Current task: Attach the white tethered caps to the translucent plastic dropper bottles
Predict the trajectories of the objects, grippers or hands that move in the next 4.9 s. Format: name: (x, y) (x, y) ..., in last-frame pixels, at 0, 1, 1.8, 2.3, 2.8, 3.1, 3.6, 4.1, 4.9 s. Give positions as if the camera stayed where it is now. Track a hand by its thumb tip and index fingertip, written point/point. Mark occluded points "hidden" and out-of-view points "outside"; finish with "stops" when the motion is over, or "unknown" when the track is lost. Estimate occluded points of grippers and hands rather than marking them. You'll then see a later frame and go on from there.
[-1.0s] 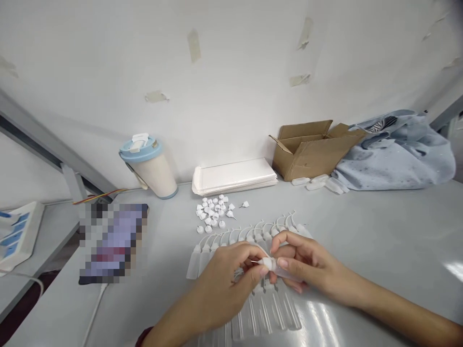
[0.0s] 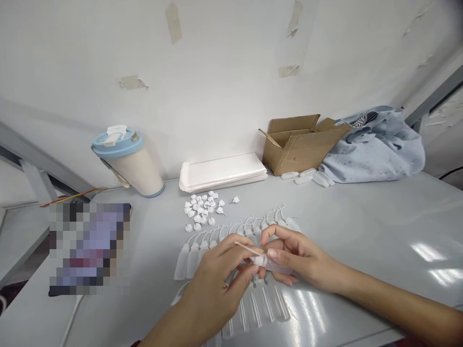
translucent dropper bottle: (278, 265) (269, 251) (268, 256) (270, 256) (268, 252) (269, 256) (269, 255) (268, 254) (270, 192)
white needle-tip cap: (259, 260) (251, 257) (251, 262) (250, 260) (251, 256) (250, 260) (254, 260) (255, 261) (258, 193)
left hand: (254, 265)/(269, 263) (251, 259)/(260, 250) (248, 266)/(254, 263) (254, 260)/(246, 291) (249, 262)/(254, 267) (252, 249)/(248, 286) (254, 259)/(241, 295) (252, 268)/(252, 276) (208, 222)/(217, 223)
right hand: (270, 252)/(265, 250) (268, 251)/(265, 255) (265, 253)/(269, 261) (272, 259)/(263, 257) (268, 249)/(262, 257) (274, 260)/(261, 246) (272, 250)/(267, 260) (265, 239)/(278, 262) (279, 195)/(272, 188)

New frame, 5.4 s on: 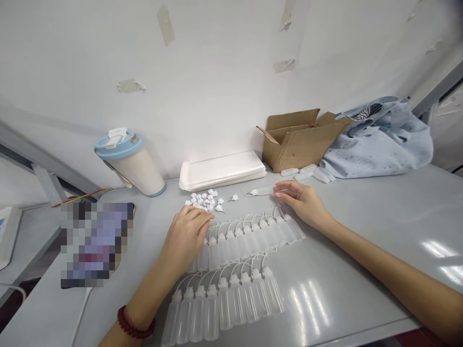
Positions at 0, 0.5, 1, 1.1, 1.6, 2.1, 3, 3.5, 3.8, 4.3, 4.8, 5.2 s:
translucent dropper bottle: (296, 228) (296, 228) (296, 226) (296, 227) (281, 219) (261, 261) (253, 247) (258, 252) (259, 253) (255, 243) (255, 244) (258, 246)
white needle-tip cap: hidden hidden (218, 219) (218, 220) (229, 226) (243, 238) (242, 239) (242, 243) (242, 245) (239, 240) (241, 243) (243, 247)
left hand: (208, 220)/(215, 219) (207, 217)/(216, 214) (217, 222)/(223, 217) (218, 222)/(224, 217) (228, 228)/(231, 223) (243, 240)/(245, 232) (239, 242)/(244, 237) (244, 245)/(252, 244) (246, 246)/(248, 248) (243, 242)/(245, 244) (245, 244)/(248, 246) (248, 248)/(248, 258)
right hand: (277, 194)/(275, 188) (282, 197)/(288, 204) (292, 225)/(308, 231) (293, 225)/(309, 232) (280, 217)/(282, 223) (265, 263)/(258, 266) (261, 247)/(251, 251) (263, 248)/(252, 252) (265, 246)/(253, 253) (260, 246)/(257, 244) (263, 241)/(260, 246) (263, 250)/(257, 251)

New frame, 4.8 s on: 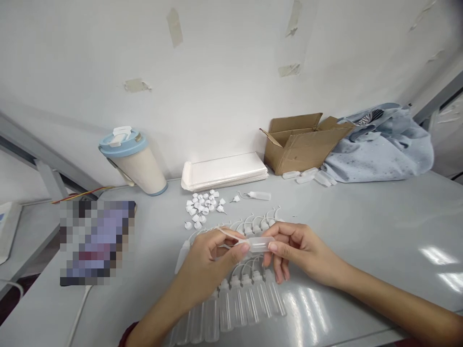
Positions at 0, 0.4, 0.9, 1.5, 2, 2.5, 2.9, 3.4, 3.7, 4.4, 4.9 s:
translucent dropper bottle: (260, 245) (262, 247) (262, 245) (264, 248) (266, 249) (265, 247) (265, 253) (263, 255) (265, 255) (273, 198) (267, 200)
white needle-tip cap: (243, 244) (245, 248) (246, 249) (248, 252) (249, 254) (250, 254) (247, 254) (250, 258) (253, 261) (260, 197) (257, 201)
left hand: (247, 245)/(250, 248) (251, 249)/(249, 260) (254, 255)/(256, 267) (252, 251)/(243, 279) (255, 256)/(244, 274) (257, 259)/(247, 282) (252, 249)/(247, 283) (251, 262)/(233, 285) (253, 267)/(247, 287) (201, 220)/(207, 217) (197, 224)/(208, 220)
right hand: (266, 243)/(262, 248) (265, 252)/(259, 253) (268, 244)/(260, 250) (264, 255)/(258, 247) (265, 249)/(267, 260) (266, 243)/(263, 254) (269, 259)/(258, 256) (265, 248)/(265, 266) (266, 245)/(265, 262) (279, 201)/(273, 195) (274, 204)/(280, 207)

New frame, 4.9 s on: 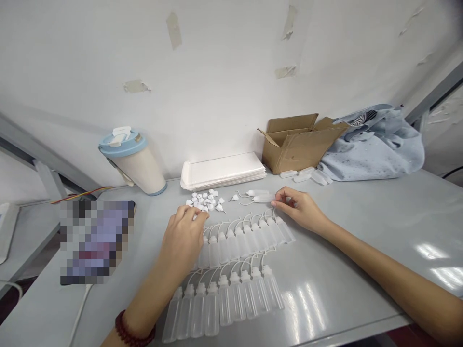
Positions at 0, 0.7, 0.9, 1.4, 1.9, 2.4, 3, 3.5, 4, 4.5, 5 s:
translucent dropper bottle: (260, 193) (258, 190) (252, 184) stops
translucent dropper bottle: (265, 199) (262, 194) (259, 190) stops
white needle-tip cap: (255, 200) (254, 197) (250, 195) stops
translucent dropper bottle: (286, 231) (286, 231) (286, 231) (286, 231) (287, 228) (282, 212) (266, 239) (264, 242) stops
white needle-tip cap: hidden hidden hidden (210, 216) (214, 219) (238, 233) (247, 238) (246, 241) stops
left hand: (196, 223)/(207, 219) (194, 224)/(208, 223) (195, 224)/(207, 223) (209, 219)/(212, 214) (213, 220)/(216, 219) (236, 233)/(238, 237) (245, 240)/(247, 238) (247, 244)/(250, 242) (247, 239)/(241, 243) (248, 245)/(251, 250) (248, 240)/(246, 264)
right hand: (272, 202)/(278, 205) (272, 206)/(260, 204) (274, 202)/(262, 198) (288, 222)/(306, 227) (286, 226)/(306, 226) (277, 214)/(288, 216) (264, 245)/(267, 238) (262, 253)/(265, 240) (262, 252)/(265, 242) stops

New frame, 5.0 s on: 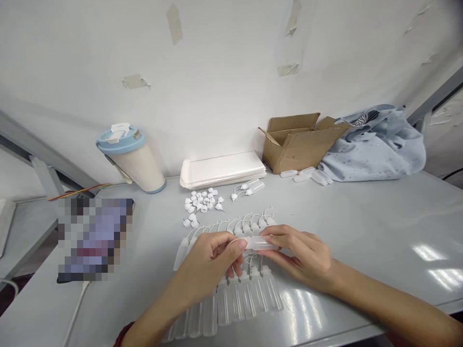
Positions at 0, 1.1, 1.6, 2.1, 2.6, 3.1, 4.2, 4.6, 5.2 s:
translucent dropper bottle: (262, 243) (262, 243) (264, 247) (263, 244) (261, 249) (261, 245) (265, 199) (261, 197) (260, 192)
white needle-tip cap: (242, 242) (244, 243) (247, 249) (246, 246) (248, 253) (246, 250) (255, 200) (250, 200) (249, 193)
white needle-tip cap: (234, 197) (234, 197) (234, 197) (234, 197) (234, 197) (234, 197) (231, 196) (231, 196) (214, 216)
left hand: (247, 240)/(245, 264) (247, 242)/(251, 255) (248, 252)/(251, 255) (248, 245)/(246, 265) (252, 259)/(246, 269) (249, 253)/(246, 258) (237, 195)/(232, 202) (232, 194)/(230, 197) (213, 219)/(211, 216)
right hand: (265, 252)/(267, 244) (266, 253)/(262, 242) (267, 246)/(259, 250) (267, 250)/(257, 239) (266, 239)/(261, 253) (265, 241)/(257, 244) (269, 201)/(267, 201) (265, 205)/(257, 205) (266, 205)/(260, 199)

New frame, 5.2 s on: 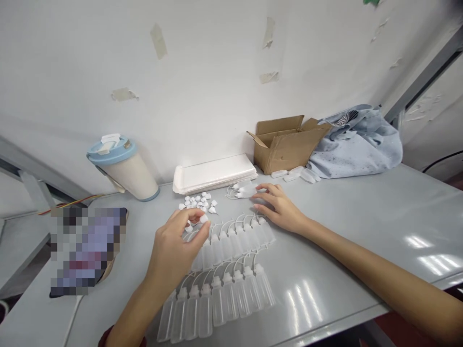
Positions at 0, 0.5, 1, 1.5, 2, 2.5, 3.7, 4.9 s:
translucent dropper bottle: (267, 231) (267, 231) (268, 228) (259, 242) (258, 252) (252, 244) (249, 238) (252, 241)
white needle-tip cap: (204, 219) (213, 226) (220, 231) (232, 236) (235, 241) (234, 240) (233, 240) (233, 244)
left hand: (205, 222)/(203, 219) (215, 230)/(216, 230) (221, 234)/(223, 235) (232, 240)/(235, 234) (237, 243)/(242, 238) (236, 244)/(240, 242) (238, 240)/(242, 243) (237, 249)/(239, 250)
right hand: (257, 205)/(252, 200) (273, 230)/(283, 236) (272, 228)/(285, 233) (259, 245)/(263, 252) (257, 249)/(261, 262) (256, 231)/(250, 238) (254, 232)/(249, 244) (252, 249)/(247, 249)

